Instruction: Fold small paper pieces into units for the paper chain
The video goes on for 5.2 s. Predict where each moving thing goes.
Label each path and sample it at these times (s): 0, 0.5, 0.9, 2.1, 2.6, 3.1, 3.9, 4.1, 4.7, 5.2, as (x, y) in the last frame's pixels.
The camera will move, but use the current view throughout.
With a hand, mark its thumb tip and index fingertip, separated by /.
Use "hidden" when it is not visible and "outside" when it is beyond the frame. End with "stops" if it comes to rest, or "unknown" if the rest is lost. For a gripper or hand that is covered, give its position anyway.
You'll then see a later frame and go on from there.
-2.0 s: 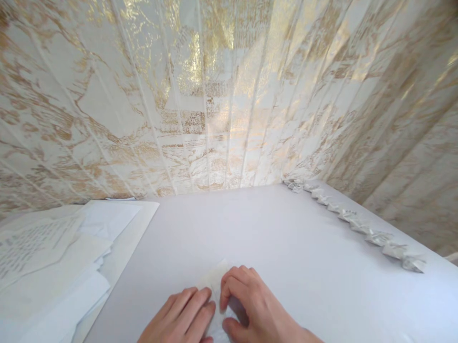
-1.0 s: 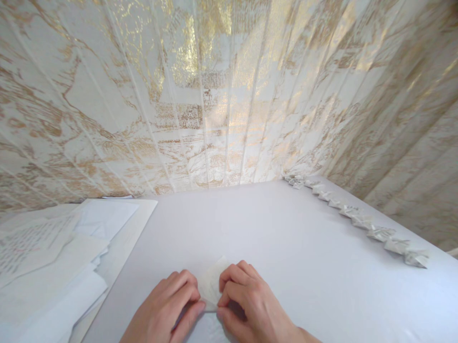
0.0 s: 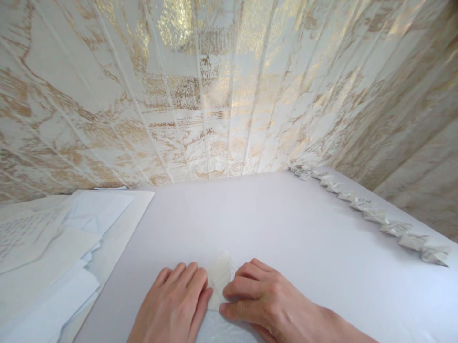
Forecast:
small folded paper with handwriting: (218, 281) (216, 283) (216, 281) (205, 279) (203, 274) (193, 270) (197, 276) (206, 292) (206, 294) (205, 296)
right hand: (230, 317)/(222, 325) (228, 325)/(222, 327) (225, 327)/(217, 319) (230, 294)/(212, 306) (230, 285)/(214, 299) (220, 272)/(208, 269) (221, 308)/(201, 314) (234, 278)/(200, 274) (226, 298)/(218, 290) (236, 290)/(212, 293)

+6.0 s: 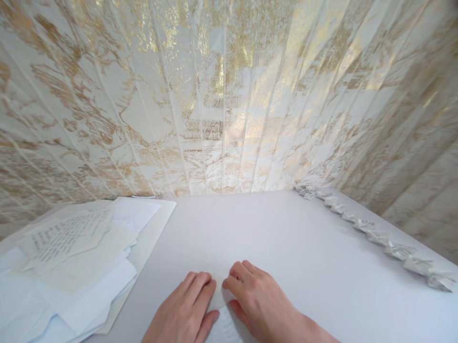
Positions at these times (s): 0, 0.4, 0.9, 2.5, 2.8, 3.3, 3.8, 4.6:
small folded paper with handwriting: (218, 295) (218, 295) (216, 298) (212, 297) (210, 301) (208, 300) (209, 302) (211, 298)
left hand: (210, 309)/(217, 285) (210, 310)/(217, 288) (197, 312)/(217, 295) (202, 301)/(200, 309) (202, 298)/(196, 309) (200, 298)/(200, 297) (185, 305)/(195, 298) (188, 301)/(208, 273)
right hand: (234, 299)/(229, 295) (233, 299)/(229, 301) (220, 308)/(224, 303) (222, 295)/(224, 300) (223, 292)/(224, 295) (215, 299)/(215, 287) (248, 296)/(229, 288) (249, 288)/(228, 259)

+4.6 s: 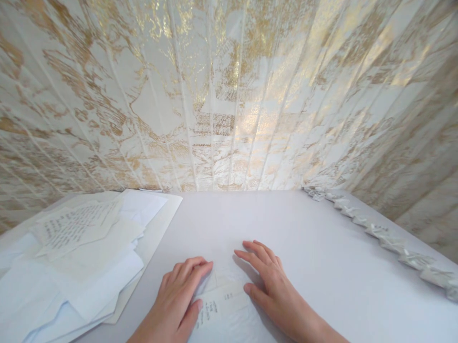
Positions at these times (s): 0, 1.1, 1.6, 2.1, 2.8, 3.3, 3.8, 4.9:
small folded paper with handwriting: (218, 295) (233, 279) (233, 275) (234, 273) (228, 273) (231, 270) (235, 273) (229, 272)
left hand: (195, 297)/(215, 271) (214, 292)/(228, 284) (219, 282)/(216, 293) (222, 271)/(214, 282) (218, 269)/(217, 274) unknown
right hand: (256, 288)/(235, 257) (261, 280)/(249, 284) (250, 280)/(253, 288) (254, 277)/(254, 284) (242, 284)/(227, 284) (244, 293)/(228, 283) (285, 294)/(266, 292) (241, 276)/(229, 274)

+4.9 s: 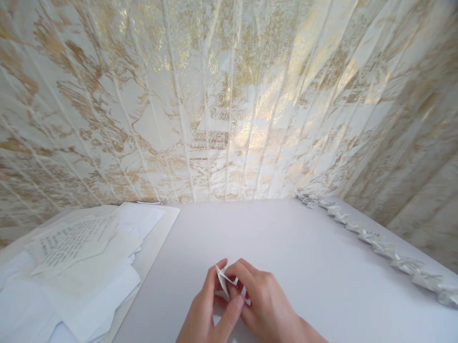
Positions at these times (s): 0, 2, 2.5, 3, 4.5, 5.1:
small folded paper with handwriting: (225, 283) (235, 299) (228, 285) (227, 277) (228, 276) (232, 288)
right hand: (236, 287)/(225, 285) (234, 273)/(237, 289) (237, 269)/(232, 266) (232, 275)/(229, 269) (230, 287)/(232, 278) (246, 282)/(232, 273)

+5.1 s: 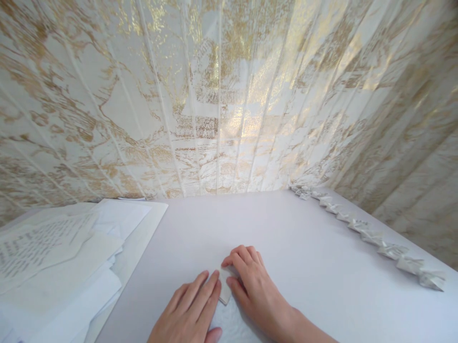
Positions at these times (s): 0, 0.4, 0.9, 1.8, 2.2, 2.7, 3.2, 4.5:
left hand: (215, 319)/(220, 287) (206, 319)/(219, 288) (225, 337)/(220, 283) (219, 325)/(225, 283) (207, 287)/(209, 293) (207, 280)/(209, 282) (208, 280)/(209, 287) (206, 280)/(212, 283)
right hand: (238, 278)/(223, 271) (234, 278)/(219, 272) (242, 280)/(226, 265) (236, 287)/(229, 288) (228, 287)/(229, 293) (234, 276)/(232, 283) (236, 275)/(236, 283) (234, 271)/(236, 279)

